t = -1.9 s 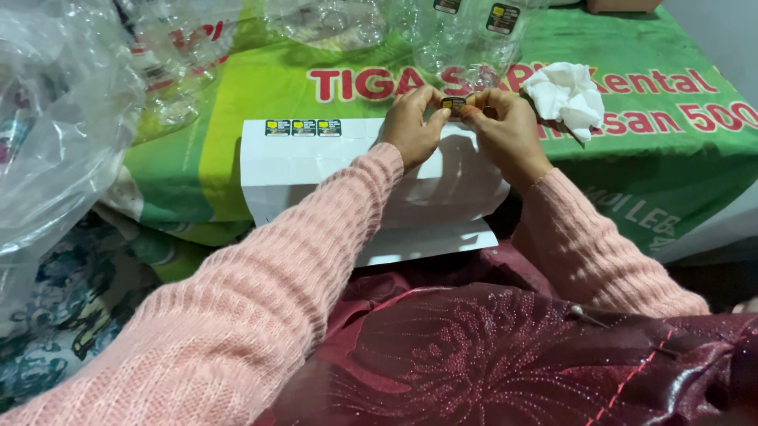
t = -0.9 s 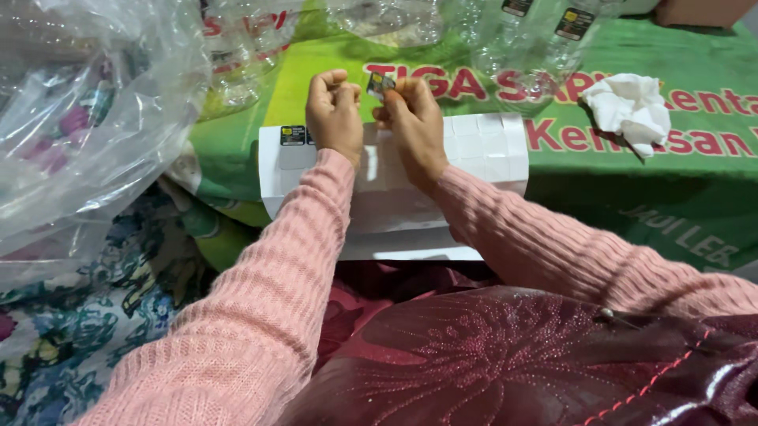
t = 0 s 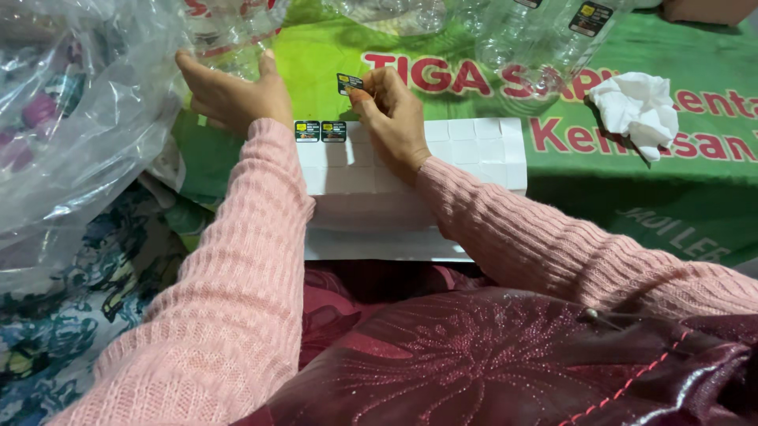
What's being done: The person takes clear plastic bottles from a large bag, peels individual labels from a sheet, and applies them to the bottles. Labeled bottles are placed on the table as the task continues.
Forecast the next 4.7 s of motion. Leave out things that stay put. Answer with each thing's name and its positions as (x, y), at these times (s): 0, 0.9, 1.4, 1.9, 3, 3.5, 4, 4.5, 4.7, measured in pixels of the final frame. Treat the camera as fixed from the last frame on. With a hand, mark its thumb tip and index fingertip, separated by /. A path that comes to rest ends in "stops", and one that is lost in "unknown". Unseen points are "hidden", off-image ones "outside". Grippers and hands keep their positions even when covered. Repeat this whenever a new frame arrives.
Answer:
black and yellow label: (349, 84) (379, 74) (417, 93) (464, 73) (473, 54) (459, 65) (454, 55) (439, 53) (429, 58)
clear plastic bottle: (229, 47) (319, 79) (330, 65) (405, 77) (416, 110) (406, 116) (407, 151) (402, 159) (410, 165)
left hand: (267, 62)/(181, 53) (370, 87)/(313, 80) (380, 92)/(331, 86) (406, 90)/(401, 70) (418, 93)/(411, 79) (385, 88)/(402, 78) (388, 51)/(380, 49) (381, 76)/(373, 113) (396, 95)/(388, 128)
right hand: (355, 92)/(362, 90) (393, 82)/(388, 83) (437, 89)/(434, 91) (486, 64)/(461, 77) (443, 102)/(476, 63) (428, 117)/(465, 74) (395, 160)/(457, 68) (400, 181)/(445, 62) (401, 191)/(436, 68)

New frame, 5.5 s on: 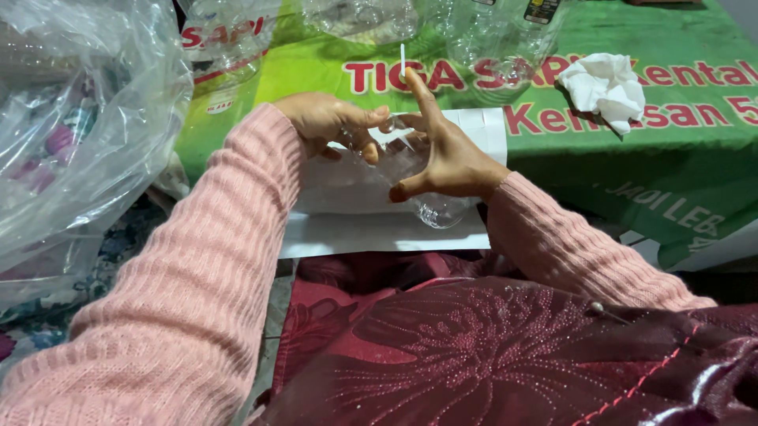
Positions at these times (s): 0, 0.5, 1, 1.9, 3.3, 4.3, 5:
black and yellow label: (403, 59) (412, 59) (425, 52) (421, 56) (413, 43) (456, 34) (443, 46)
clear plastic bottle: (409, 172) (414, 167) (416, 171) (418, 167) (404, 158) (395, 128) (387, 128)
left hand: (386, 114)/(383, 141) (391, 113)/(378, 152) (384, 94)/(385, 123) (378, 104)/(376, 130) (371, 64)/(372, 92) (385, 101)/(374, 110) (379, 92)/(365, 86)
right hand: (392, 196)/(412, 65) (399, 193)/(420, 67) (405, 161)/(433, 68) (415, 177)/(425, 61) (394, 178)/(423, 51) (422, 103)/(458, 48) (414, 122)/(448, 58)

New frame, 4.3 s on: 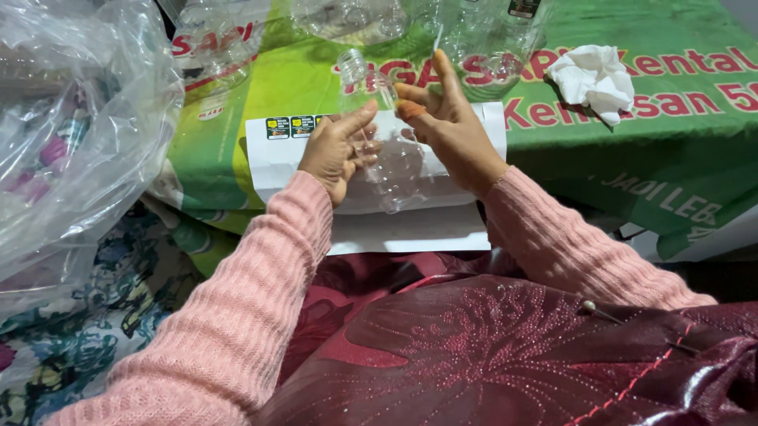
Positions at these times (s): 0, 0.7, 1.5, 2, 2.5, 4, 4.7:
black and yellow label: (438, 38) (425, 49) (414, 54) (397, 93) (385, 115) stops
clear plastic bottle: (381, 133) (372, 132) (364, 130) (368, 138) (371, 143) stops
left hand: (370, 106)/(361, 115) (363, 97)/(350, 91) (376, 92)/(357, 96) (348, 86)/(354, 90) (360, 94)/(357, 92) (364, 95)/(357, 89) (367, 100)/(360, 91)
right hand: (406, 108)/(441, 52) (399, 126)/(431, 62) (404, 116)/(423, 59) (420, 102)/(410, 96) (406, 114)/(394, 113) (392, 108)/(401, 122) (391, 109)/(404, 122)

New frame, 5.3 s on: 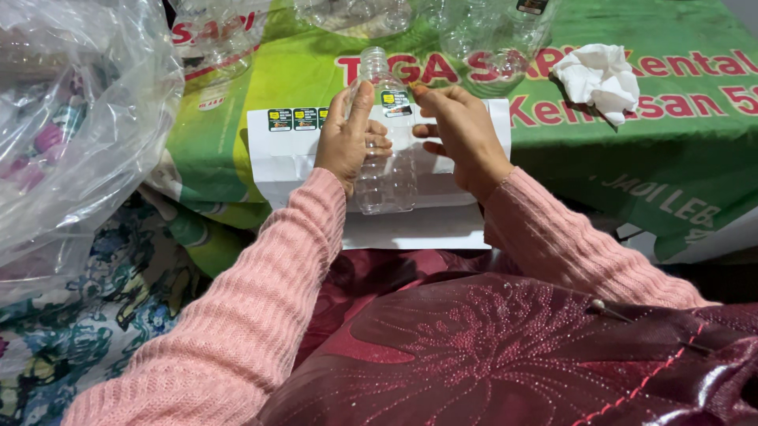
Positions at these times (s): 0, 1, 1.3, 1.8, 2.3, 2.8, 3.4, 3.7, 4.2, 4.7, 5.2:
black and yellow label: (396, 102) (392, 97) (387, 71) outside (639, 37) (633, 12) (641, 25) stops
clear plastic bottle: (383, 134) (382, 128) (379, 109) (536, 15) (612, 50) (606, 37) (614, 45) stops
clear plastic bottle: (211, 34) (211, 34) (211, 34) (211, 34) (211, 34) (211, 34) (211, 34) (211, 34) (211, 34) (211, 34) outside
white label sheet: (378, 156) (378, 156) (378, 156) (378, 156) (378, 156) (378, 156) (378, 156) (378, 156) (354, 153) (358, 152) (355, 134)
left hand: (365, 87)/(367, 86) (360, 81)/(365, 87) (352, 65)/(350, 74) (388, 102)/(384, 96) (387, 99)/(386, 97) (390, 103)/(388, 102) (366, 79)/(365, 81) (365, 82)/(347, 76) (334, 125)/(313, 101) (321, 95)/(304, 78) (222, 18)/outside
right hand: (422, 92)/(425, 99) (425, 111)/(415, 88) (381, 144)/(426, 89) (507, 67)/outside (560, 91)/(609, 41) (553, 78)/(643, 34) (402, 116)/(384, 76) (341, 142)/(328, 109) (332, 132)/(316, 93) (334, 101)/(313, 74) (301, 108)/(286, 101)

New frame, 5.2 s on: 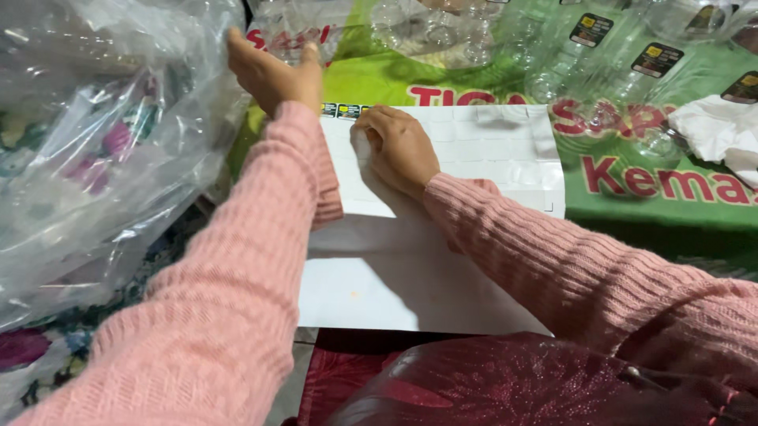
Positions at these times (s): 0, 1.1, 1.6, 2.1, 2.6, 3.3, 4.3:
clear plastic bottle: (284, 41) (329, 85) (419, 112) (478, 82) (474, 78) stops
white label sheet: (426, 163) (426, 163) (453, 192) (454, 190) (449, 187) stops
black and yellow label: (372, 112) (372, 112) (372, 112) (372, 112) (372, 112) (412, 136) (413, 134)
left hand: (310, 48)/(235, 30) (367, 90)/(309, 74) (438, 155)/(387, 109) (404, 149)/(396, 127) (404, 144)/(419, 121) (403, 146)/(417, 126) (412, 146)/(417, 125)
right hand: (372, 132)/(359, 125) (390, 136)/(375, 123) (439, 162)/(446, 107) (455, 98)/(496, 52) (443, 143)/(445, 127) (440, 154)/(439, 138) (440, 152)/(441, 139)

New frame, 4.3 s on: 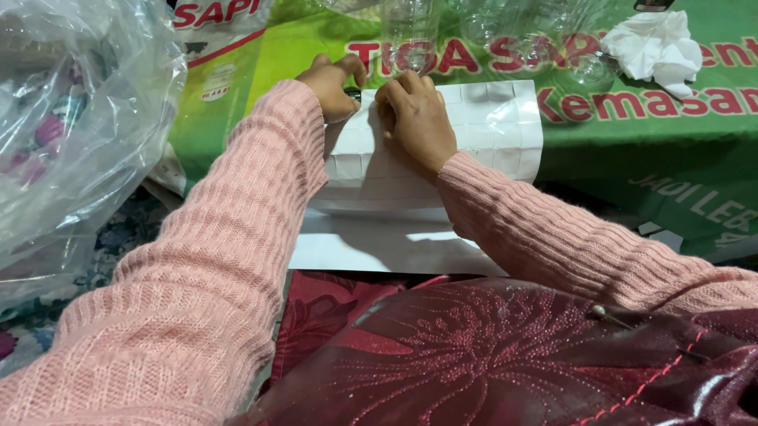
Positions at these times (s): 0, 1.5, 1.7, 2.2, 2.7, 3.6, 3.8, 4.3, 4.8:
black and yellow label: (352, 97) (340, 113) stops
left hand: (355, 111)/(359, 88) (324, 106)/(326, 92) (323, 106)/(324, 91) (326, 101)/(329, 88) (318, 107)/(327, 84) (341, 121)/(346, 104) stops
right hand: (386, 114)/(384, 101) (360, 114)/(358, 109) (360, 114)/(359, 109) (360, 116)/(359, 109) (358, 115)/(359, 109) (360, 114)/(366, 92) (362, 115)/(367, 98) (362, 114)/(366, 105) (361, 115)/(365, 107)

